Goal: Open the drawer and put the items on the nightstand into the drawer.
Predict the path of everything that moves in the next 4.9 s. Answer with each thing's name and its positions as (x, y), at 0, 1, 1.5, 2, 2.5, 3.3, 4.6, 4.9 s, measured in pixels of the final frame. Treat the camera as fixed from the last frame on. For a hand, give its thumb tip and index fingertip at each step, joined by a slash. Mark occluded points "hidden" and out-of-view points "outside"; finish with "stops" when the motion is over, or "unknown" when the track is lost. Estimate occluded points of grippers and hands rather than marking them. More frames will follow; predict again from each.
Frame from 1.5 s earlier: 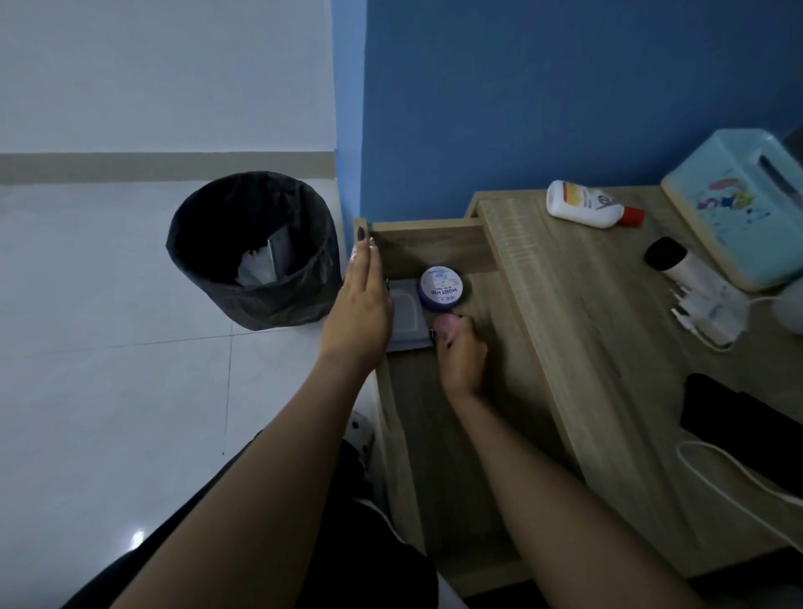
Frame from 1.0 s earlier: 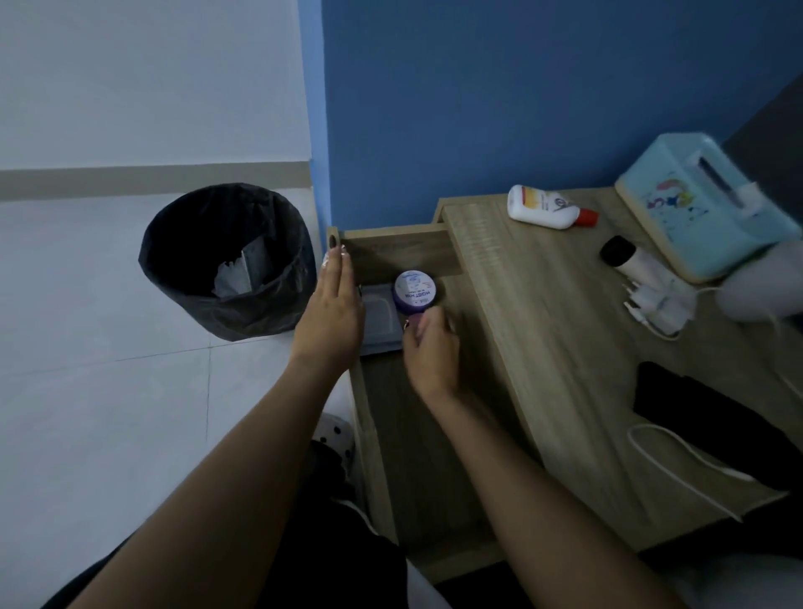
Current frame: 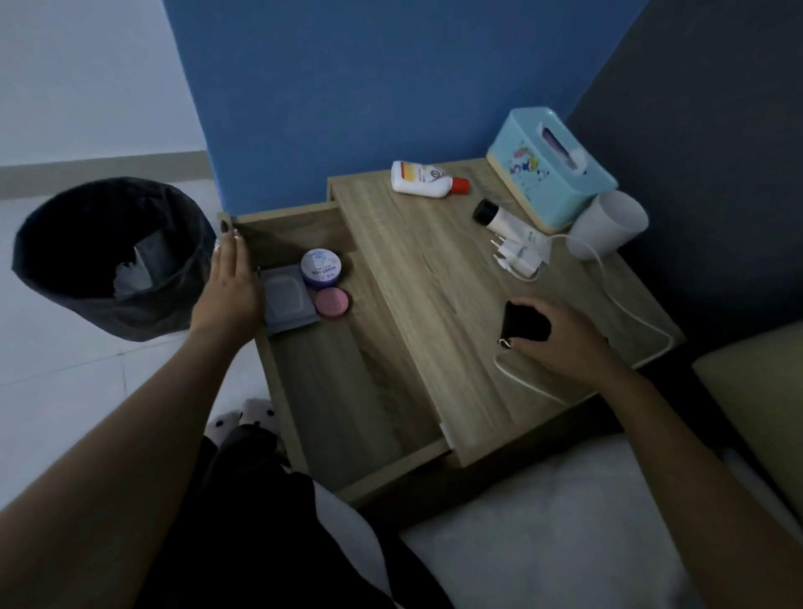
long black case: (533, 326) (453, 280) (304, 364) (296, 371) (292, 371) (303, 378) hidden hidden
wooden nightstand drawer: (336, 358) (336, 358) (336, 358) (336, 358) (336, 358) (337, 351) (394, 339) (401, 344)
left hand: (253, 273)/(234, 235) (252, 274)/(234, 235) (250, 274)/(235, 236) (249, 273)/(234, 235) (248, 274)/(233, 236) (254, 277)/(233, 236) (366, 212)/(351, 227) (369, 220)/(357, 236)
right hand: (510, 339)/(512, 301) (432, 284)/(452, 261) (291, 378)/(325, 348) (288, 376)/(306, 352) (295, 370)/(308, 344) (420, 285)/(429, 260) stops

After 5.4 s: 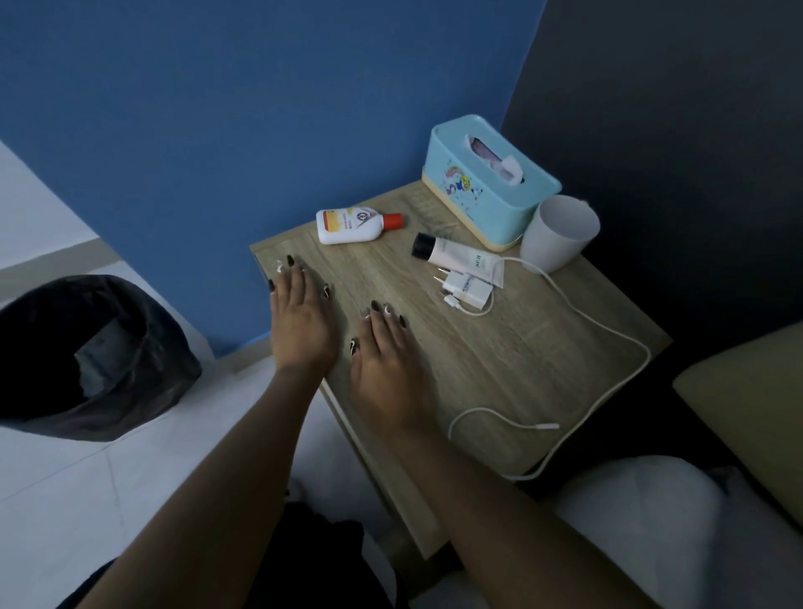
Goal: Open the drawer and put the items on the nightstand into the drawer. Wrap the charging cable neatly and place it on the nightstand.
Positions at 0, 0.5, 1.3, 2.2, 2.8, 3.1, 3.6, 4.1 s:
white charging cable: (634, 345) (634, 345) (617, 336) hidden hidden hidden hidden hidden
left hand: (322, 292)/(300, 266) (324, 297)/(301, 270) (373, 306)/(348, 249) unknown
right hand: (361, 347)/(370, 317) (357, 347)/(363, 320) (534, 290)/(530, 279) unknown

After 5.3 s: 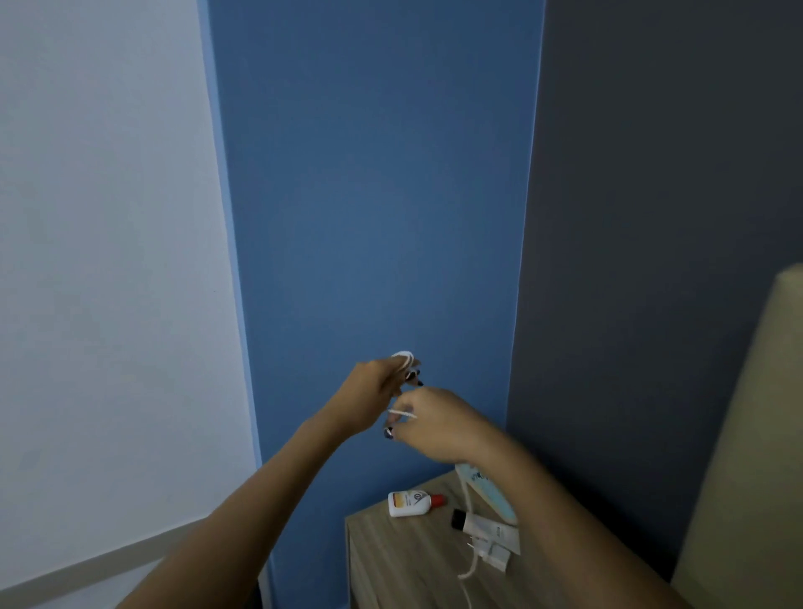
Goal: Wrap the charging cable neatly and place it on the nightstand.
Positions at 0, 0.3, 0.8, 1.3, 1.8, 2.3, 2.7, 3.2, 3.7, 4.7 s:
white charging cable: (404, 389) (451, 342) (422, 340) (373, 378) (423, 368) (390, 337) (415, 369) (417, 370) (405, 358) (408, 365)
left hand: (404, 365)/(412, 370) (407, 361)/(401, 406) (399, 300)/(408, 313) (368, 316)/(384, 331) (414, 329)/(411, 353) (400, 330)/(389, 349) (417, 327)/(404, 368) (412, 328)/(411, 363) (387, 326)/(382, 349) (392, 336)/(388, 360)
right hand: (391, 424)/(390, 427) (455, 339)/(448, 357) (414, 363)/(412, 376) (386, 396)/(375, 410) (443, 343)/(430, 349) (389, 396)/(388, 428) (434, 341)/(422, 357) (441, 330)/(435, 347) (418, 362)/(408, 365) (416, 376)/(408, 365)

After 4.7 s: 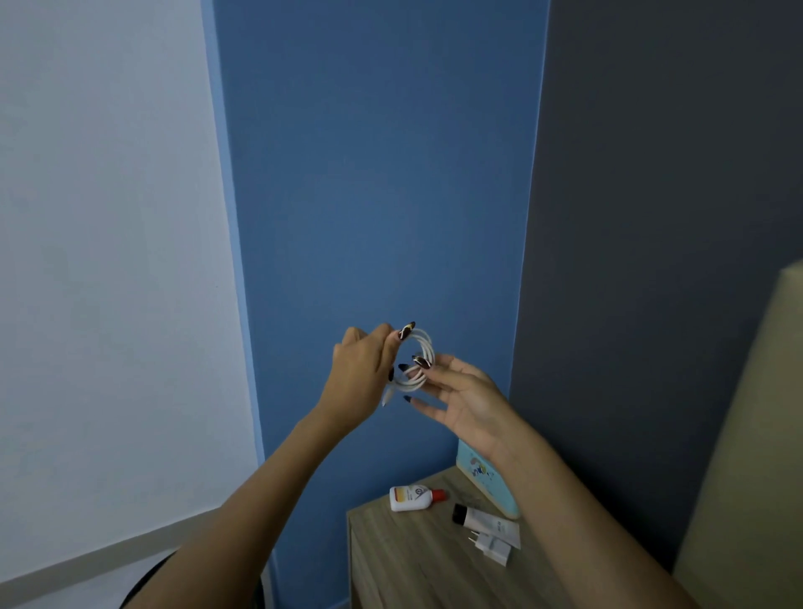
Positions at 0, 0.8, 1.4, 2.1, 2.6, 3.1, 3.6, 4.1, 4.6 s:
white charging cable: (413, 359) (426, 357) (414, 357) (418, 356) (418, 361) (431, 359) (422, 348) (431, 342) (440, 375)
left hand: (397, 330)/(393, 353) (411, 321)/(409, 350) (394, 324)/(396, 355) (399, 330)/(396, 357) (393, 339)/(395, 345) (407, 333)/(412, 335) (394, 323)/(397, 332) (404, 313)/(411, 324) (410, 336)/(417, 363)
right hand: (420, 370)/(412, 359) (424, 385)/(437, 340) (460, 369)/(451, 371) (429, 366)/(421, 365) (424, 361)/(421, 346) (420, 366)/(426, 334) (414, 386)/(449, 310) (406, 376)/(448, 303) (423, 401)/(458, 339)

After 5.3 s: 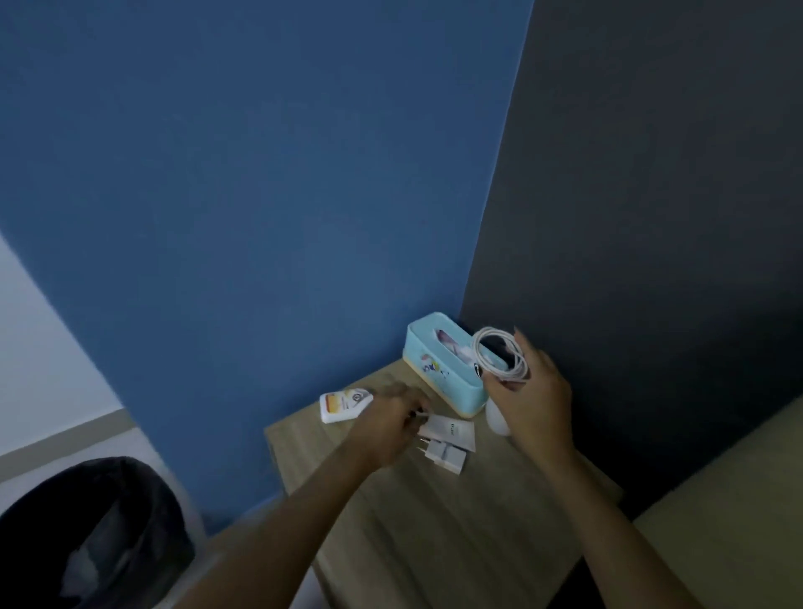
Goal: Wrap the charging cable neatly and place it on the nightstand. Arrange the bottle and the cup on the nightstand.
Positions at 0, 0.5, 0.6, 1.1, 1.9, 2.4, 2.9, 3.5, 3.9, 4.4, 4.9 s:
white charging cable: (498, 354) (494, 388) (494, 388) (500, 390) (571, 473) (568, 481) stops
white charger plug: (445, 456) (450, 458) (449, 457) (410, 400) (528, 450) stops
cream tube with black cap: (445, 429) (445, 429) (445, 429) (445, 429) (445, 429) (445, 429) (445, 429) (445, 429) (445, 429) (445, 429) (430, 424)
left hand: (418, 415)/(428, 408) (444, 454)/(449, 430) (442, 455)/(445, 432) (417, 409)/(400, 392) (534, 458)/(521, 426) (538, 461)/(519, 432) (534, 463)/(522, 432) (531, 459)/(521, 435) (448, 462)/(448, 463) (351, 441)/(346, 439) (356, 408)/(343, 373)
right hand: (485, 376)/(515, 330) (480, 406)/(502, 371) (481, 405)/(504, 369) (488, 406)/(523, 369) (554, 478)/(590, 470) (544, 484)/(588, 485) (544, 484)/(589, 482) (542, 480)/(589, 476) (507, 483)/(520, 469) (452, 473)/(465, 460) (425, 411)/(434, 413)

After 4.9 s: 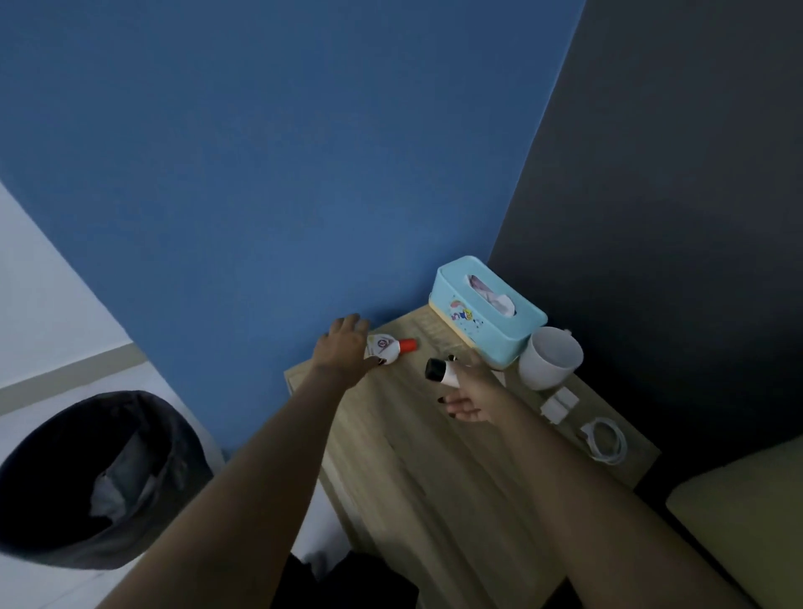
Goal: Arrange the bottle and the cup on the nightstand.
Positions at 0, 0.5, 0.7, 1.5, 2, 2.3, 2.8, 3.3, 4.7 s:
white bottle with red cap: (380, 348) (385, 355) (383, 359) (375, 371) (379, 366) (399, 341) (415, 316) (417, 316) (420, 309)
cream tube with black cap: (457, 374) (471, 387) (476, 386) (447, 382) (447, 384) (459, 348) (461, 332) stops
left hand: (381, 355)/(366, 317) (389, 363)/(369, 328) (396, 370)/(369, 343) (400, 382)/(362, 357) (400, 384)/(364, 355) (416, 359)/(384, 333) (427, 337)/(402, 312) (425, 339)/(403, 312) (373, 359)/(366, 342)
right hand: (455, 361)/(462, 363) (452, 374)/(452, 371) (450, 386)/(460, 370) (417, 394)/(456, 370) (431, 411)/(470, 378) (440, 370)/(455, 361) (442, 354)/(460, 348) (439, 357)/(454, 351) (445, 383)/(469, 375)

